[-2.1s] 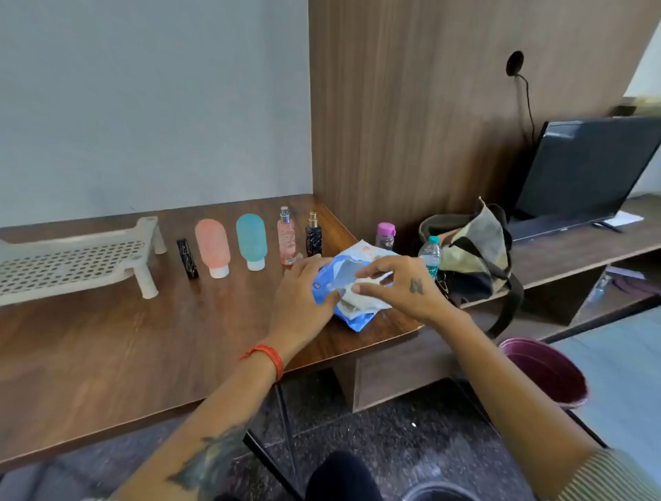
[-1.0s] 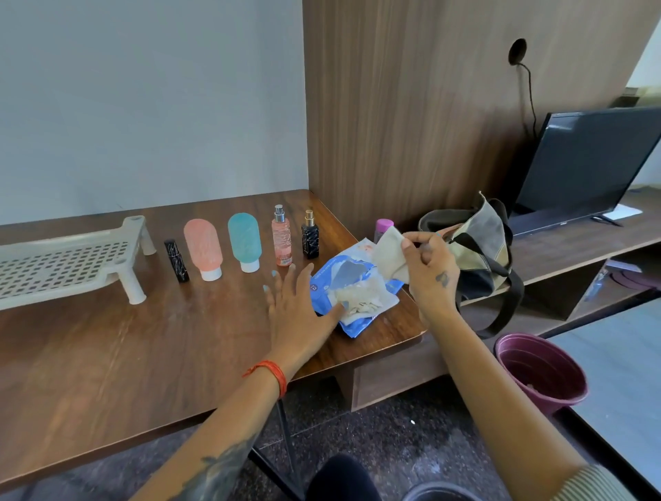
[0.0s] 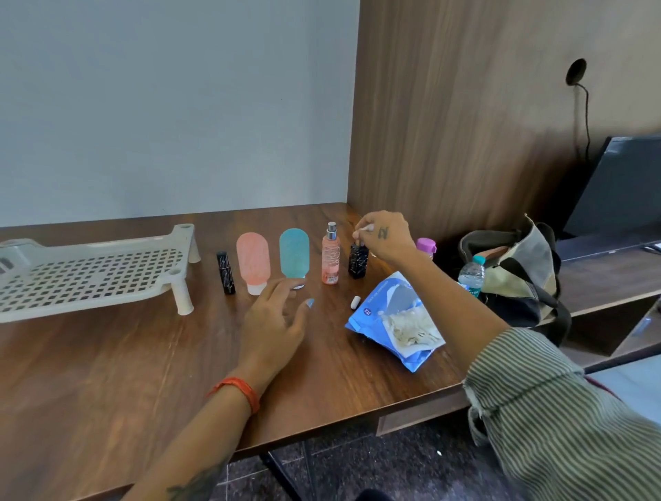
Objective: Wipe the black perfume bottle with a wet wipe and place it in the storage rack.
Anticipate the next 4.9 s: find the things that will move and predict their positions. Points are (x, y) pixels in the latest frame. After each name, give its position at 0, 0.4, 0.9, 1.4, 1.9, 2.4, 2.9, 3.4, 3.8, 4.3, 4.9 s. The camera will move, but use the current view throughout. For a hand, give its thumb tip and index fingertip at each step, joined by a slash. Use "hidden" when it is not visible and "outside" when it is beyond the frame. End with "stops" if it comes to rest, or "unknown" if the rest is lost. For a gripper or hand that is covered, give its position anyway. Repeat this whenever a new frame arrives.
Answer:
white wet wipe: (365, 228) (381, 245) (320, 282) (314, 287) (292, 293) (294, 293) (294, 297) (307, 298) (309, 306) (296, 321) (303, 298)
black perfume bottle: (357, 258) (360, 262) (308, 313) (296, 311) (286, 314) (289, 314) (288, 316) (291, 312) (290, 313) (287, 308) (289, 314)
left hand: (307, 300)/(303, 279) (294, 296)/(292, 278) (297, 287)/(301, 271) (292, 283)/(294, 266) (275, 282)/(279, 268) (281, 283)/(280, 269) (278, 281)/(281, 270) stops
right hand: (356, 231)/(358, 230) (372, 225)/(369, 228) (310, 269)/(307, 269) (319, 292)/(317, 275) (304, 310)/(290, 292) (304, 307)/(298, 293) (302, 318)/(289, 311) (316, 312)/(309, 302) (313, 317)/(306, 303) (301, 333)/(288, 335) (307, 312)/(299, 303)

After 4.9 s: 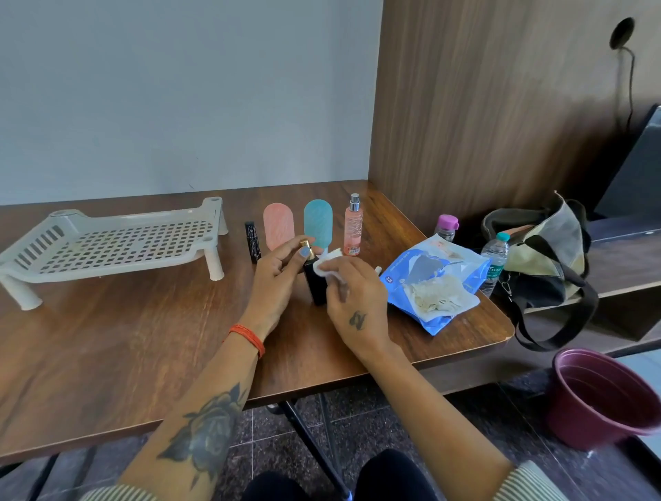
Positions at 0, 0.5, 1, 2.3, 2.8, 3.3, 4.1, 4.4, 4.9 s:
white wet wipe: (327, 263) (322, 260) (320, 260) (317, 264) (325, 267) (316, 299) (313, 298) (315, 269) (316, 261)
right hand: (332, 277)/(324, 269) (332, 276)/(323, 253) (331, 274)/(318, 254) (330, 277)/(313, 263) (332, 278)/(321, 265) (323, 296)/(318, 304) (318, 304)/(309, 313) (326, 284)/(313, 273) (322, 276)/(311, 261)

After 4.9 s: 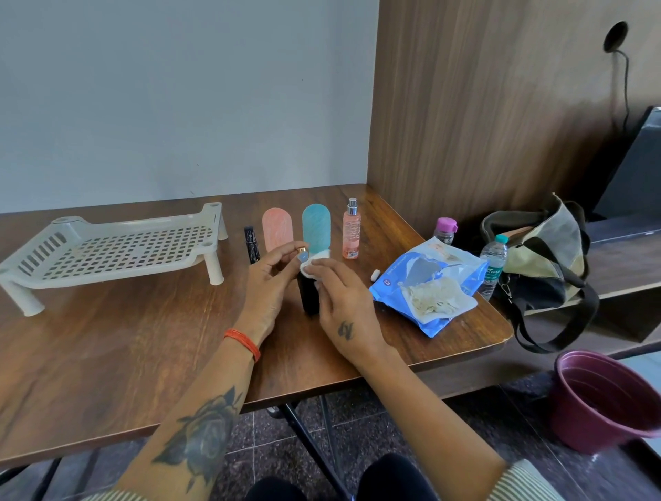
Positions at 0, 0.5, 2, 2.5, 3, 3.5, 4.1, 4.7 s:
white wet wipe: (314, 264) (315, 264) (324, 262) (315, 277) (319, 297) (322, 303) (311, 270) (311, 277)
right hand: (320, 280)/(309, 265) (324, 279)/(312, 260) (333, 281)/(321, 262) (328, 294)/(306, 285) (329, 299)/(310, 292) (328, 305)/(317, 311) (326, 288)/(307, 277) (327, 293)/(308, 278)

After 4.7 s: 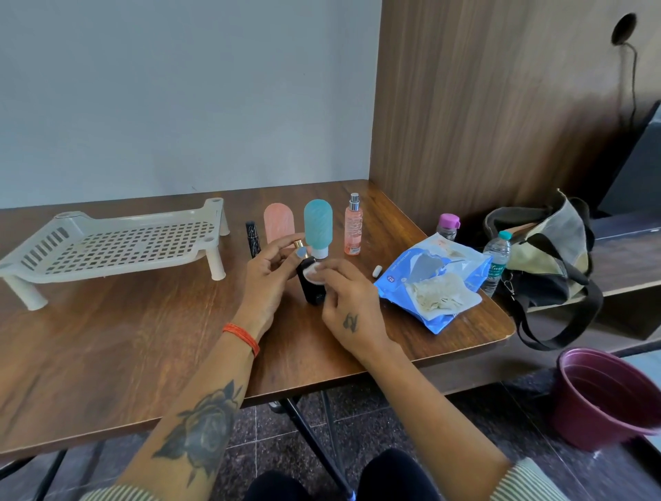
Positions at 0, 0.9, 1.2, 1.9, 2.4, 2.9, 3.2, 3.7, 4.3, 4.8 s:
white wet wipe: (313, 273) (315, 302) (315, 257) (313, 258) (321, 266) (313, 268) (314, 297) (323, 260) (316, 254) (322, 292)
black perfume bottle: (311, 279) (308, 279) (307, 281) (307, 282) (313, 283) (305, 280) (305, 278) (310, 277) (310, 278) (303, 265)
left hand: (302, 250)/(303, 233) (302, 250)/(303, 233) (303, 252)/(306, 236) (303, 251)/(310, 238) (310, 256)/(312, 240) (303, 251)/(304, 238) (301, 249)/(302, 237) (300, 250)/(305, 240) (297, 249)/(307, 239) (285, 241)/(289, 230)
right hand: (329, 288)/(310, 274) (319, 301)/(317, 304) (320, 276)/(311, 259) (325, 275)/(311, 255) (332, 282)/(317, 270) (320, 280)/(310, 267) (324, 299)/(313, 300) (337, 274)/(321, 254) (327, 279)/(306, 252) (333, 285)/(324, 263)

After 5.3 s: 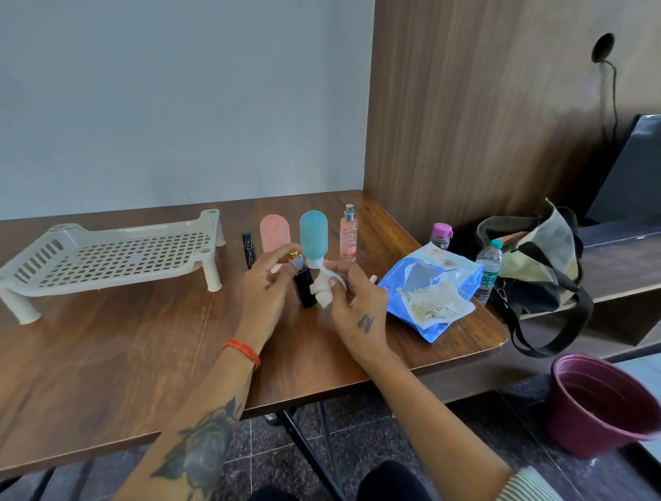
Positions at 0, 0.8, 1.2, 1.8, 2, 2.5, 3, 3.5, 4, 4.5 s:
white wet wipe: (325, 285) (296, 250) (323, 278) (306, 253) (325, 257) (331, 267) (344, 292) stops
black perfume bottle: (303, 284) (310, 290) (311, 291) (312, 291) (311, 286) (311, 284) (310, 286) (301, 277) (238, 232) (190, 224)
left hand: (298, 260)/(301, 245) (311, 282)/(293, 246) (315, 285)/(292, 249) (312, 283)/(293, 249) (314, 284)/(294, 250) (313, 285)/(296, 252) (315, 282)/(295, 249) (256, 249)/(251, 232) (171, 202)/(163, 195) (159, 210)/(161, 210)
right hand: (336, 279)/(330, 261) (313, 270)/(289, 263) (305, 253)/(315, 252) (320, 276)/(312, 278) (339, 262)/(323, 263) (335, 252)/(327, 238) (298, 244)/(311, 247) (306, 247)/(305, 245) (242, 195)/(240, 195) (187, 194)/(188, 195)

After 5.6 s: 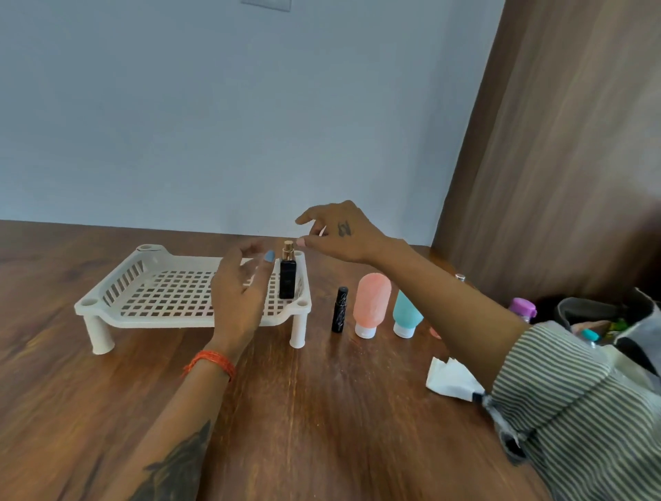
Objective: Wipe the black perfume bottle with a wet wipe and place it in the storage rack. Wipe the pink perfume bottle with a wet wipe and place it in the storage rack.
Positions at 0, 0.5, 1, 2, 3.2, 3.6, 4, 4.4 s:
white wet wipe: (452, 379) (452, 379) (436, 371) (468, 314) (408, 327) (407, 323) (410, 330) (414, 324)
pink perfume bottle: (444, 315) (444, 315) (444, 315) (441, 332) (402, 353) stops
left hand: (273, 251)/(267, 242) (399, 319)/(398, 290) (414, 343)/(423, 326) (413, 326)/(417, 307) (404, 313)/(395, 298) (395, 311)/(389, 299) stops
right hand: (300, 237)/(297, 220) (440, 345)/(441, 325) (439, 363)/(431, 351) (445, 287)/(442, 287) (418, 339)/(414, 320) (419, 340)/(415, 326) (417, 342)/(416, 326) (422, 336)/(421, 318)

